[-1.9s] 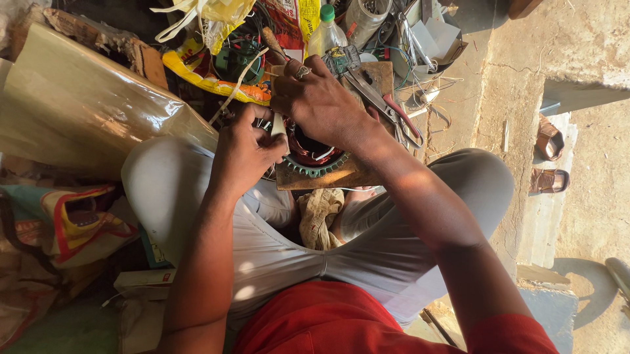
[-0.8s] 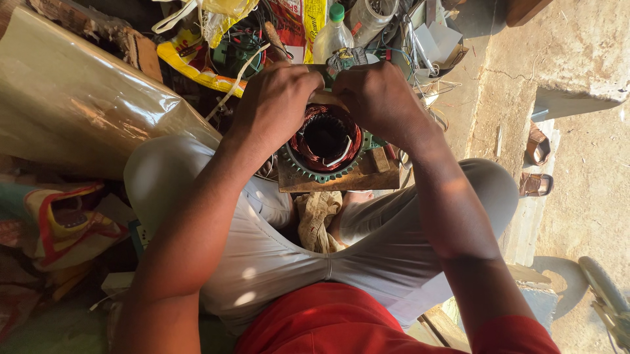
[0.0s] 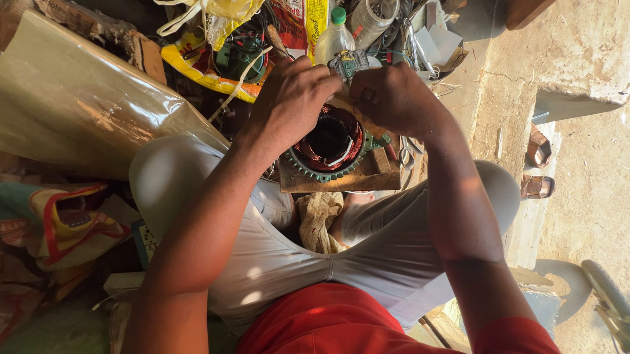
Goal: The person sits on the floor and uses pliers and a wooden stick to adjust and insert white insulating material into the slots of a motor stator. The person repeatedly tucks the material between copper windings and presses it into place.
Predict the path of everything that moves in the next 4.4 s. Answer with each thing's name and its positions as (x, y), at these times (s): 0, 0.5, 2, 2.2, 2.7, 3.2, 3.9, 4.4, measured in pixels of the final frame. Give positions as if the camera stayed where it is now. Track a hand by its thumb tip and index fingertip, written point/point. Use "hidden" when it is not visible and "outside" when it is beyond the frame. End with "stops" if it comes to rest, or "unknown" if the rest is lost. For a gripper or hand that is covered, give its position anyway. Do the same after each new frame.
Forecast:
cream insulating paper strip: (340, 102) (332, 101) (325, 98) (330, 97) (329, 98) (310, 101) (296, 102) (296, 108)
left hand: (320, 88)/(333, 85) (309, 84)/(324, 79) (310, 101)/(309, 93) (314, 101)/(310, 93) (317, 102)/(306, 97) (307, 109)/(306, 99) (299, 114)/(295, 85) (306, 119)/(301, 84)
right hand: (354, 103)/(355, 100) (341, 99)/(344, 97) (334, 94)/(338, 95) (342, 96)/(343, 93) (348, 99)/(349, 98) (326, 112)/(324, 110) (321, 119)/(304, 103) (320, 121)/(316, 107)

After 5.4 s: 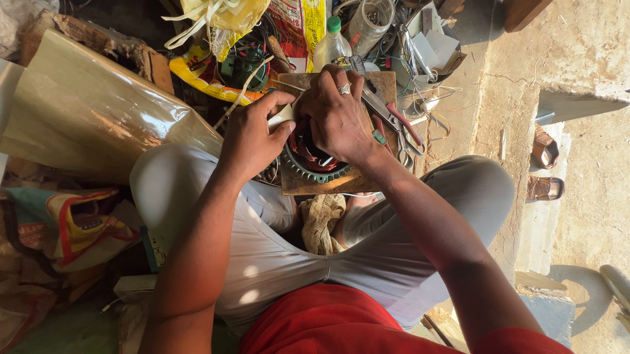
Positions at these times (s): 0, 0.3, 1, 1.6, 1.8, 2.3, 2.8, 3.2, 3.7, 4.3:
cream insulating paper strip: (282, 116) (281, 120) (295, 111) (296, 112) (293, 119) (291, 120) (287, 119) (289, 116) (284, 119) (300, 92)
left hand: (295, 125)/(291, 101) (292, 129)/(286, 104) (296, 134)/(290, 104) (296, 137)/(286, 110) (297, 137)/(287, 107) (297, 131)/(282, 141) (292, 121)/(281, 121) (291, 120)/(283, 114) (289, 126)/(281, 120) (290, 126)/(279, 119)
right hand: (309, 120)/(303, 111) (309, 121)/(303, 112) (309, 121)/(304, 111) (309, 119)/(303, 104) (305, 112)/(291, 98) (306, 99)/(292, 104) (312, 114)/(289, 104) (314, 112)/(291, 100) (300, 126)/(299, 94) (312, 133)/(293, 114)

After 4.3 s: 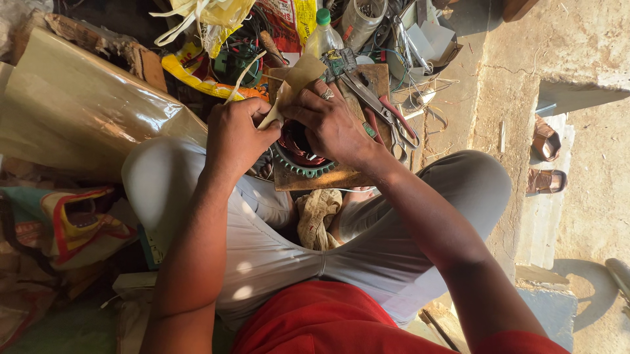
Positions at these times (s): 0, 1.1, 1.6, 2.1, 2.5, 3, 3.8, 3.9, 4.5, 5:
cream insulating paper strip: (290, 88) (284, 117) (286, 116) (285, 113) (304, 101) (306, 101) (305, 102) (305, 102) (303, 103) (312, 103)
left hand: (281, 123)/(270, 117) (282, 132)/(275, 123) (292, 127)/(279, 112) (289, 124)/(274, 135) (295, 111)/(290, 101) (291, 108)/(287, 99) (293, 110)/(289, 104) (292, 110)/(289, 103) (291, 110)/(288, 104) (300, 109)/(296, 102)
right hand: (304, 130)/(284, 111) (300, 111)/(279, 90) (301, 101)/(279, 95) (309, 100)/(289, 95) (315, 101)/(310, 89) (315, 98)/(314, 84) (319, 98)/(320, 95) (318, 96)/(320, 95) (319, 101)/(322, 97) (321, 102)/(320, 93)

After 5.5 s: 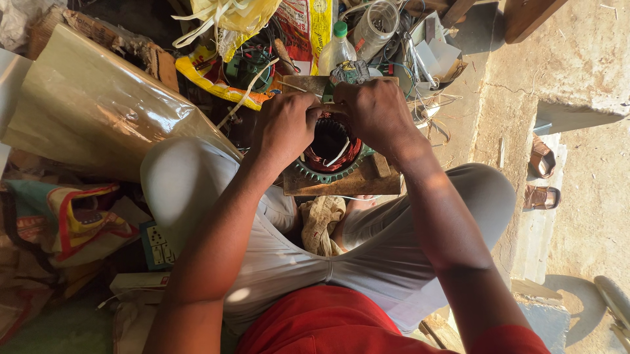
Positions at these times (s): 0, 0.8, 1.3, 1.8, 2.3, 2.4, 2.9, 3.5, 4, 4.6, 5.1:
cream insulating paper strip: (330, 107) (310, 110) (304, 128) (310, 128) (307, 147) (307, 148) (307, 147) (300, 138) (316, 138) (320, 117) (316, 109)
left hand: (318, 111)/(314, 108) (306, 124)/(292, 92) (283, 147)/(306, 142) (299, 147)/(302, 148) (298, 143)/(306, 141) (297, 146)/(304, 143) (299, 149)/(304, 148) (288, 144)/(292, 138) (309, 141)/(297, 113) (303, 169)/(309, 142) (298, 176)/(308, 139)
right hand: (334, 111)/(339, 103) (327, 106)/(332, 102) (330, 112)/(319, 103) (326, 108)/(314, 98) (322, 124)/(304, 115) (322, 122)/(304, 114) (317, 121)/(306, 115) (316, 119)/(307, 111) (316, 120)/(310, 112) (325, 102)/(319, 99) (319, 107)/(317, 100)

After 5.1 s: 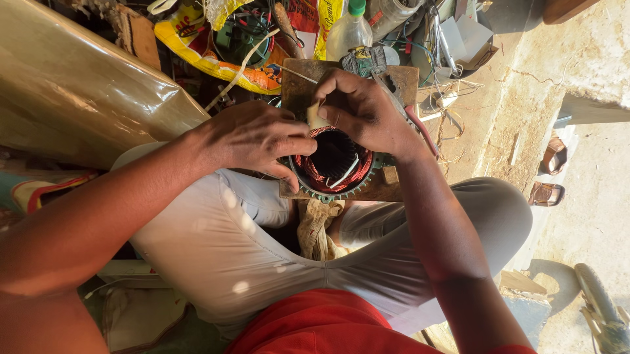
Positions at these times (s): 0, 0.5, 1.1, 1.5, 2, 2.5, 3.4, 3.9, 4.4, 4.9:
cream insulating paper strip: (316, 116) (322, 65) (327, 111) (328, 125) (303, 141) (306, 145) (302, 148) (300, 150) (306, 157) (310, 157)
left hand: (291, 192)/(305, 149) (312, 182)/(305, 156) (320, 177)/(320, 122) (312, 181)/(305, 158) (303, 155)/(299, 144) (306, 155)/(297, 152) (305, 162)/(297, 133) (308, 163)/(292, 124) (317, 166)/(291, 106) (320, 176)/(285, 107)
right hand: (320, 113)/(318, 104) (347, 88)/(344, 48) (358, 89)/(350, 87) (345, 99)/(336, 102) (317, 131)/(302, 123) (326, 126)/(299, 116) (325, 131)/(300, 123) (326, 133)/(299, 122) (326, 139)/(302, 130) (319, 140)/(297, 130)

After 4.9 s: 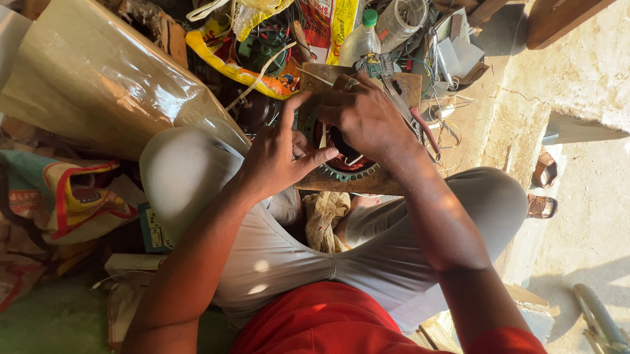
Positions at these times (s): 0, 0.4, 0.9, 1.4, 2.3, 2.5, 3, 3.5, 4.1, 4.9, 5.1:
cream insulating paper strip: (323, 138) (318, 139) (320, 150) (326, 127) (324, 130) (323, 131) (326, 134) (331, 114) (332, 106) (332, 109) (339, 107)
left hand: (331, 155)/(304, 92) (325, 149)/(310, 105) (304, 153)/(323, 152) (322, 160)/(321, 156) (319, 161)/(322, 156) (317, 164)/(322, 159) (323, 166)/(334, 164) (328, 131)/(319, 105) (328, 122)/(324, 107) (327, 123)/(325, 107) (336, 117)/(327, 112)
right hand: (331, 123)/(313, 112) (330, 117)/(309, 117) (335, 116)/(315, 115) (341, 114)/(318, 115) (340, 121)/(317, 115) (338, 119)/(315, 115) (333, 127)/(319, 122) (351, 111)/(327, 93) (343, 102)/(342, 94) (342, 106)/(339, 96) (344, 111)/(339, 96)

